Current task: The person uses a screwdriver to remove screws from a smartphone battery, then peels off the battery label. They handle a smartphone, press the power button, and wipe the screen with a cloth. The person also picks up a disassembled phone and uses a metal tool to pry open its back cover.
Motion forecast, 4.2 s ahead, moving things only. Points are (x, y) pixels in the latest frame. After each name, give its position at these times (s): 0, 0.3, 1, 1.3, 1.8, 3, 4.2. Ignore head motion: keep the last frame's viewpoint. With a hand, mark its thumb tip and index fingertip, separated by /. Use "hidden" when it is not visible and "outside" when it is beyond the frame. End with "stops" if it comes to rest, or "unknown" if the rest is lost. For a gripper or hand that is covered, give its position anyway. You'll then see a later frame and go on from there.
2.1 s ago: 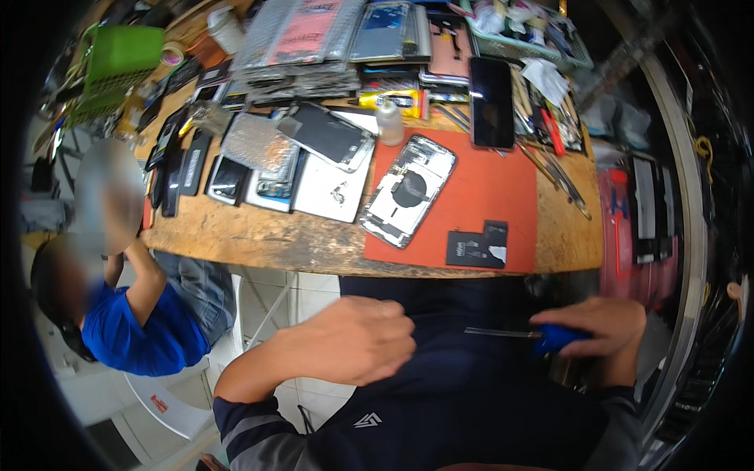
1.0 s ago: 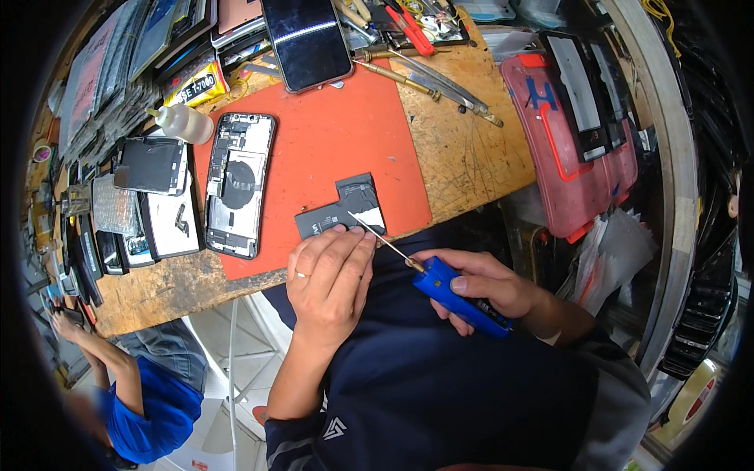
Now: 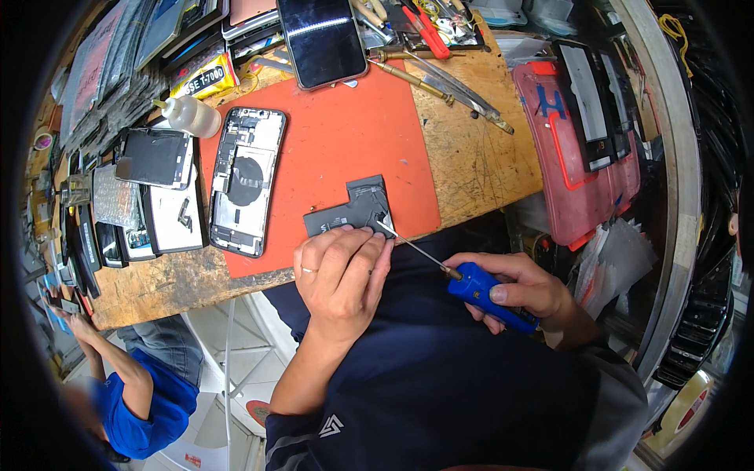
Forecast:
blue electric rotary tool with metal shaft: (488, 296) (484, 289) (489, 289) (493, 290) (540, 259) (522, 249) outside
white adhesive strip: (384, 224) (387, 222) (394, 222) (399, 219) (498, 130) hidden hidden
left hand: (384, 246)/(379, 240) (385, 247)/(379, 239) (390, 247)/(383, 237) (392, 244)/(384, 233) (388, 240)/(383, 229) (302, 309)/(288, 311) (328, 258)/(329, 192)
right hand: (489, 295)/(445, 264) (482, 285)/(442, 257) (490, 286)/(449, 257) (499, 286)/(454, 256) (558, 245)/(499, 214) (529, 275)/(501, 195) outside

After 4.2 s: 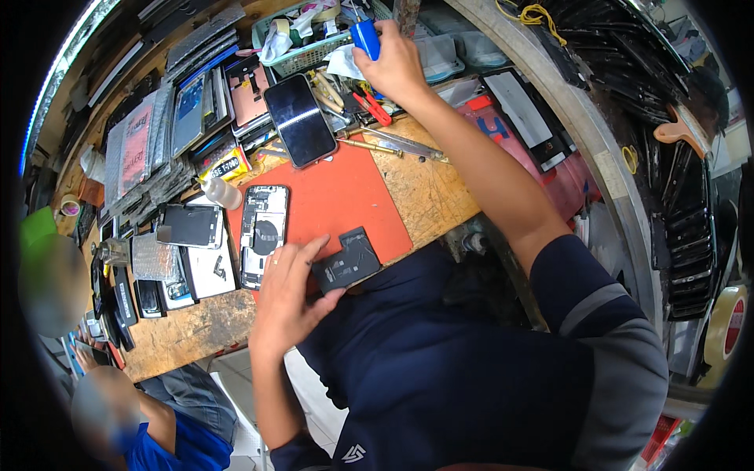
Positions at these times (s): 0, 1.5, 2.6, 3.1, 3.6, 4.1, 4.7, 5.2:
blue electric rotary tool with metal shaft: (368, 42) (377, 73) stops
black L-shaped phone battery: (346, 264) (345, 248) (345, 248) (345, 248) (350, 251) stops
wooden-handled blade tool: hidden (357, 240) (351, 258) (373, 285) (361, 220) (344, 235) (348, 246) (407, 220)
left hand: (333, 292)/(323, 238) (320, 295)/(308, 279) (324, 288)/(326, 277) (340, 306)/(334, 288) (385, 275)/(313, 237) (309, 250)/(313, 239) (309, 277)/(316, 266) (361, 283)/(342, 225)
right hand: (352, 54)/(374, 30) (376, 225)/(379, 213) (380, 239)/(381, 238) (407, 266)/(402, 261) (406, 233)/(401, 219) (387, 231)/(387, 230) (389, 245)/(391, 242) (438, 224)/(432, 209)

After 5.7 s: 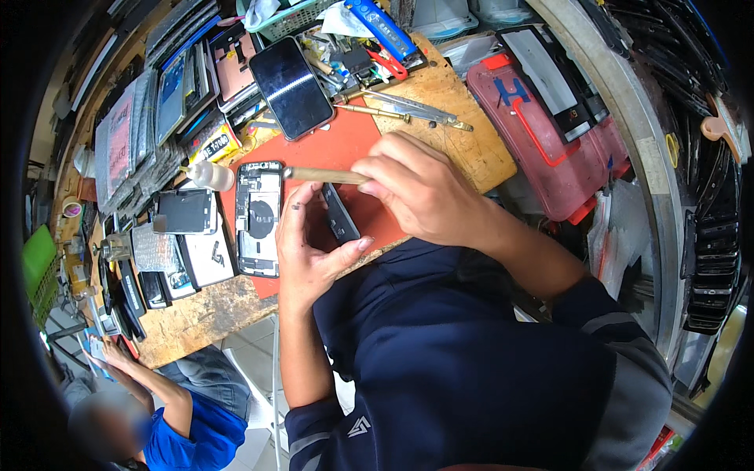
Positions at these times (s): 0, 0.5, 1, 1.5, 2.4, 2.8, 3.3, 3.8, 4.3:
black L-shaped phone battery: (339, 215) (337, 215) (335, 216) (324, 201) (327, 245) (325, 243) (339, 253) (357, 178) (301, 283)
wooden-handled blade tool: (328, 175) (327, 252) (367, 245) (364, 60) stops
left hand: (372, 242)/(321, 184) (374, 251)/(326, 177) (371, 255)/(322, 181) (350, 226)/(321, 167) (298, 231)/(297, 220) (294, 235)/(297, 224) (322, 240)/(321, 238) (267, 311)/(278, 316) (284, 308)/(295, 304)
right hand: (370, 186)/(365, 172) (377, 243)/(373, 227) (397, 232)/(392, 220) (345, 161)/(359, 148) (335, 231)/(338, 231) (336, 227)/(334, 222) (351, 241)/(349, 235) (380, 182)/(372, 161) (332, 279)/(312, 256)

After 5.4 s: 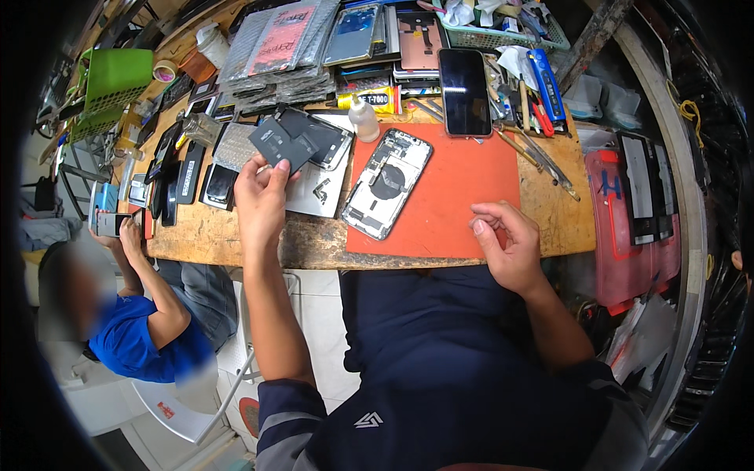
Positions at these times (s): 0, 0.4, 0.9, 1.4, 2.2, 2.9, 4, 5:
black L-shaped phone battery: (290, 140) (301, 133) (294, 133) (309, 137) stops
disassembled blue phone housing: (388, 184) (388, 184) (388, 184) (388, 184) (363, 181) (369, 180) (432, 196) (433, 161)
black smartphone with reddish edge: (465, 93) (465, 93) (465, 93) (465, 93) (465, 93) (465, 93) (465, 93) (508, 61)
left hand: (285, 157)/(280, 152) (301, 151)/(294, 144) (289, 156)/(283, 160) (326, 165)/(306, 158) (305, 207)/(376, 169) (314, 204)/(377, 167) (441, 242)/(320, 200) (448, 170)/(430, 140)
right hand: (479, 222)/(475, 208) (478, 226)/(475, 214) (476, 228)/(473, 217) (474, 230)/(473, 220) (478, 228)/(475, 221) (468, 237)/(467, 209) (459, 225)/(446, 226) (492, 69)/(514, 46)

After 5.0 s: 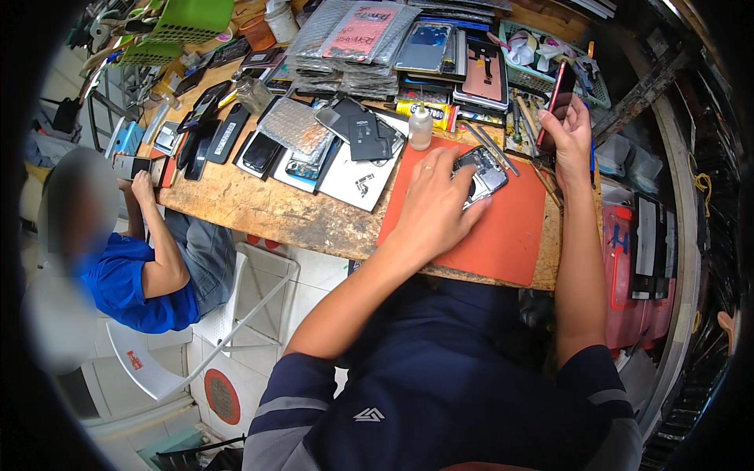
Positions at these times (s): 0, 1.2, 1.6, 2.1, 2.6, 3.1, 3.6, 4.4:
black smartphone with reddish edge: (554, 106) (497, 121) stops
left hand: (483, 192)/(473, 160) (471, 95)/(487, 110) (475, 97)/(487, 112) (466, 98)/(476, 117) (471, 98)/(484, 111) (471, 98)/(479, 115) (475, 99)/(483, 115) (472, 97)/(471, 116)
right hand: (539, 110)/(561, 92) (512, 137)/(513, 112) (516, 131)/(518, 106) (518, 124)/(510, 109) (522, 127)/(517, 110) (521, 128)/(517, 113) (504, 130)/(518, 105) (534, 123)/(520, 108)

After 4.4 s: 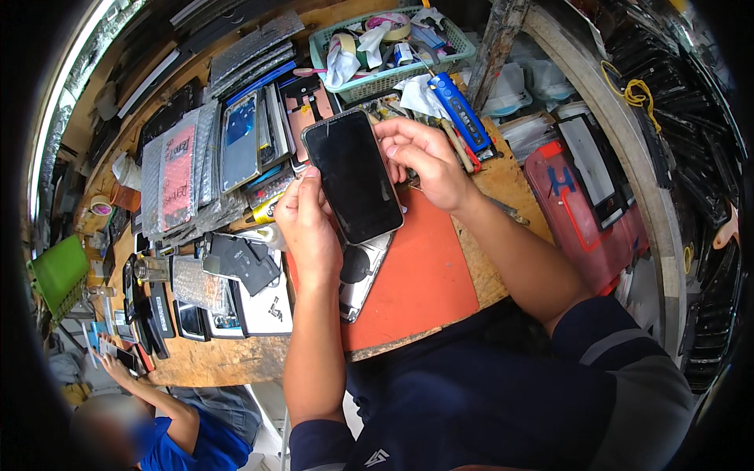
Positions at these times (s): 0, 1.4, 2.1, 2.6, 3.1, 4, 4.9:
black smartphone with reddish edge: (352, 177) (342, 168) (340, 169) (331, 171) (347, 173) (348, 176) (374, 130)
left hand: (309, 167)/(319, 193) (297, 166)/(315, 163) (296, 167)/(313, 164) (287, 169)/(302, 158) (304, 168)/(319, 160) (305, 169)/(323, 165) (310, 180)/(292, 168)
right hand: (390, 147)/(368, 138) (376, 191)/(356, 156) (381, 194)/(355, 159) (375, 229)/(353, 138) (382, 143)/(362, 148) (368, 186)/(357, 161) (424, 125)/(370, 106)

